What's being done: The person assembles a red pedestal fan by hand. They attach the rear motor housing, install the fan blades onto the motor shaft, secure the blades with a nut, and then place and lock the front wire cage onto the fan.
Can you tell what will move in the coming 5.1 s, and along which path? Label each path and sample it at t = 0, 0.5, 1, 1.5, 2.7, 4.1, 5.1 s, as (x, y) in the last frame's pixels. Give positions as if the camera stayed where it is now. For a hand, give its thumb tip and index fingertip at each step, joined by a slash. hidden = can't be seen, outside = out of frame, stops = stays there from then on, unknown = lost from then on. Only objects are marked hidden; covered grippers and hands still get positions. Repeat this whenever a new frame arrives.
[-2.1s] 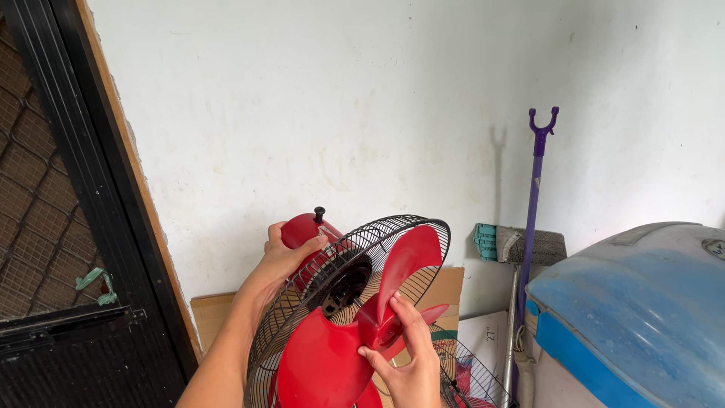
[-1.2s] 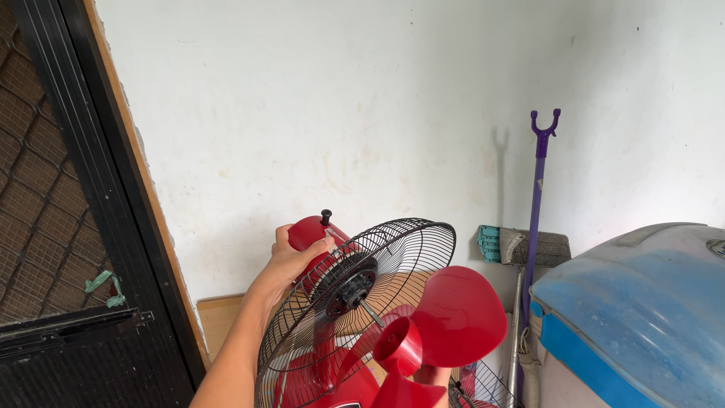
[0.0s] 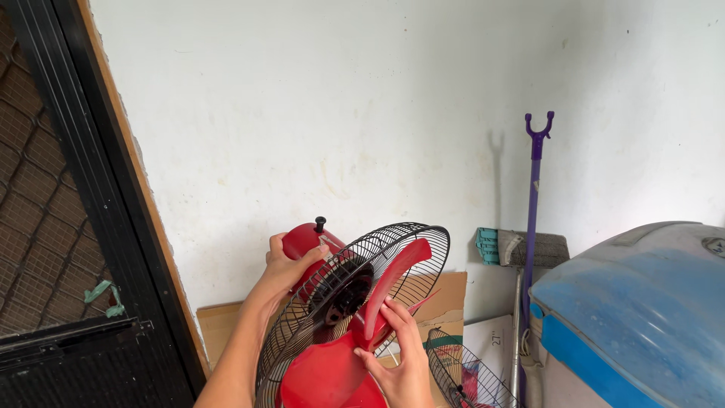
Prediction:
red three-blade fan propeller: (369, 325) (364, 309) (370, 314) (378, 314) (379, 331) (374, 318) (370, 317)
black blade nut: hidden hidden hidden hidden outside (382, 355) (381, 356)
red fan body with rear cage: (342, 300) (344, 294) (346, 308) (353, 321) (348, 344) (345, 324) (345, 324)
left hand: (326, 246)/(292, 236) (326, 247)/(293, 236) (330, 249)/(287, 228) (283, 259)/(296, 251) (300, 340)/(283, 310) (378, 322)/(349, 318) (376, 318)/(347, 322)
right hand: (356, 351)/(382, 305) (354, 333)/(384, 291) (356, 339)/(384, 292) (366, 342)/(391, 288) outside (381, 357)/(393, 310) (391, 344)/(392, 338)

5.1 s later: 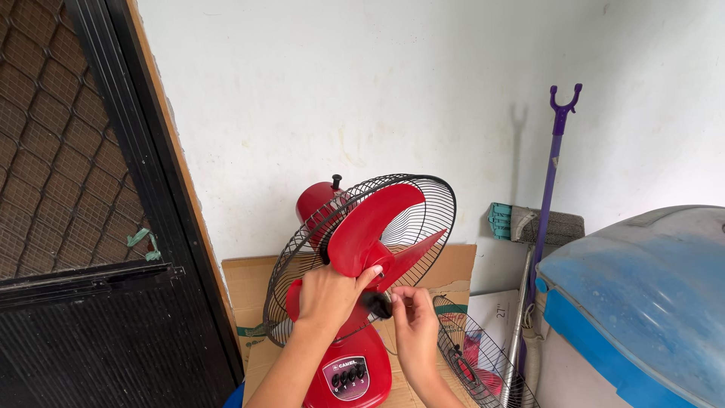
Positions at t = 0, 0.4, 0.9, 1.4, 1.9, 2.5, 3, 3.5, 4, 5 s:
red three-blade fan propeller: (372, 269) (374, 263) (376, 253) (378, 253) (402, 267) (459, 245) stops
black blade nut: (381, 306) hidden hidden hidden hidden hidden hidden hidden outside outside
red fan body with rear cage: (349, 278) (349, 278) (349, 278) (349, 270) (371, 290) (419, 312) stops
left hand: (378, 270)/(351, 273) (375, 284)/(353, 269) (373, 277)/(353, 256) (373, 279)/(350, 264) (356, 307)/(338, 270) outside outside outside outside outside/(484, 388)
right hand: (391, 297)/(393, 291) (319, 362)/(321, 346) (406, 388)/(399, 384) outside outside/(496, 389) outside outside outside outside outside

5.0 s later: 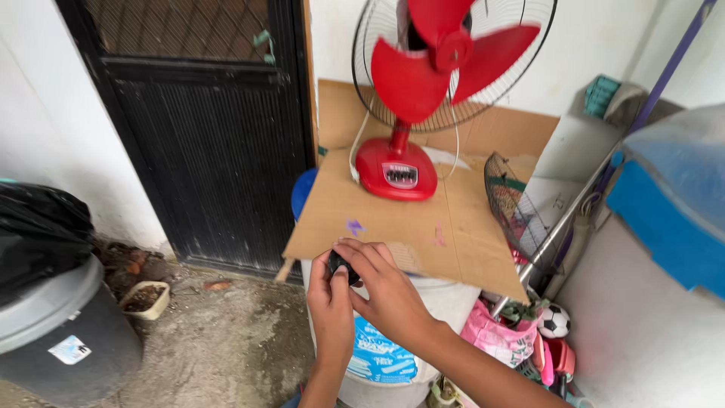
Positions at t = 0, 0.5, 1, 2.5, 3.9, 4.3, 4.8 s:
red three-blade fan propeller: (452, 50) (452, 50) (452, 50) (352, 187) stops
black blade nut: (342, 266) (360, 250) (379, 219) (373, 216) (366, 208) stops
left hand: (342, 269)/(344, 250) (355, 255)/(363, 246) (331, 225)/(312, 197) (330, 223)/(325, 218) (346, 208)/(342, 210) stops
right hand: (347, 292)/(338, 246) (364, 268)/(357, 239) (376, 230)/(387, 209) (365, 227)/(381, 213) (360, 217)/(373, 206) (367, 202)/(377, 205) (365, 210)/(366, 229)

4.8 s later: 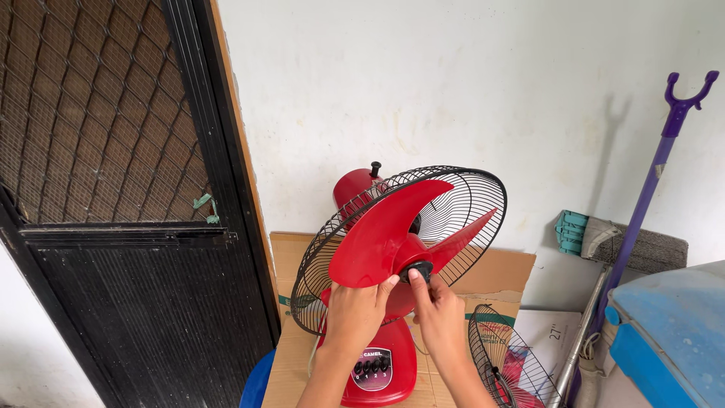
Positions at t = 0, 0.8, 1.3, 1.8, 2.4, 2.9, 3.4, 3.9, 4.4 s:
right hand: (413, 275)/(415, 297) (416, 273)/(422, 294) (415, 279)/(422, 279) (412, 286)/(428, 275) (405, 287)/(426, 272) (414, 273)/(428, 275) (414, 276)/(435, 272) (416, 280)/(437, 268) (414, 279)/(423, 265)

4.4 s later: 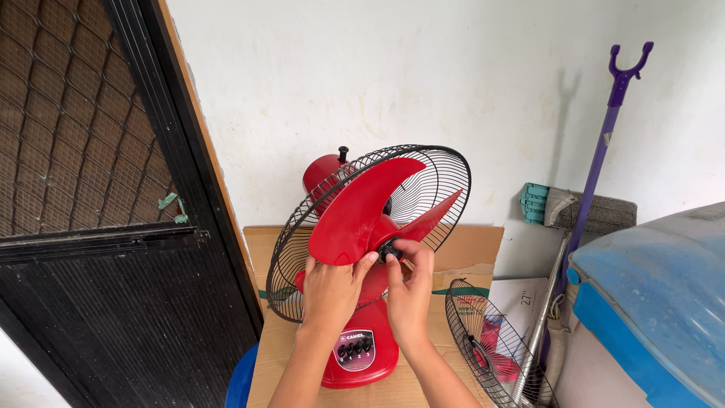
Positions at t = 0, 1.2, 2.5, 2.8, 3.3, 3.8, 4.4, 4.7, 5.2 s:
left hand: (376, 255)/(360, 252) (375, 254)/(359, 255) (375, 255)/(359, 252) (374, 254)/(359, 252) (374, 255)/(359, 255) (374, 255)/(359, 254) (373, 255)/(360, 253) (372, 254)/(359, 253) (368, 247)/(356, 235)
right hand: (389, 258)/(397, 245) (381, 264)/(387, 252) (398, 254)/(411, 246) (384, 258)/(396, 247) (392, 251)/(393, 255) (398, 253)/(407, 248) (396, 252)/(390, 263) (391, 249)/(379, 267) (382, 249)/(380, 271)

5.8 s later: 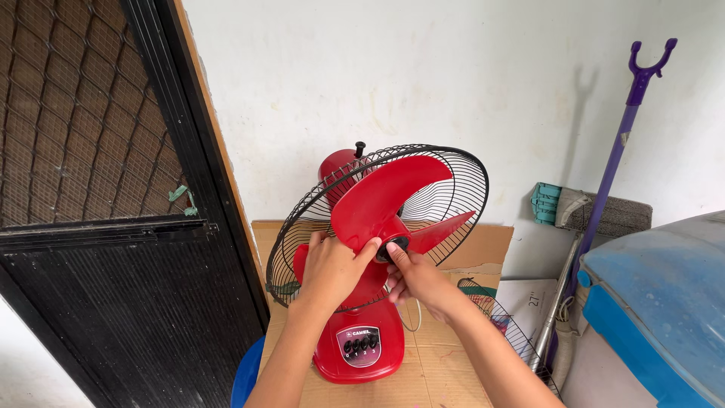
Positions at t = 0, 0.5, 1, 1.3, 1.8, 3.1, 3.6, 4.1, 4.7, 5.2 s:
red three-blade fan propeller: (390, 236) (390, 233) (391, 232) (395, 229) (397, 227) (435, 253) stops
front wire cage with red badge: (505, 335) (505, 335) (505, 335) (505, 335) (505, 335) outside outside outside outside (496, 338)
red fan body with rear cage: (367, 255) (367, 255) (369, 253) (372, 249) (377, 244) (412, 278) stops
left hand: (376, 243)/(365, 249) (374, 243)/(365, 244) (375, 241)/(364, 219) (376, 245)/(364, 226) (378, 239)/(367, 227) (378, 282)/(318, 268) (419, 309)/(438, 303) (328, 334)/(351, 358) (421, 283)/(429, 310) (295, 294)/(309, 339)
right hand: (393, 243)/(389, 273) (390, 245)/(387, 270) (385, 262)/(413, 257) (383, 251)/(407, 252) (416, 288)/(431, 269) (683, 311)/(632, 281) outside/(709, 260) (665, 228)/(663, 270) (539, 275)/(534, 292) (627, 209)/(578, 226)

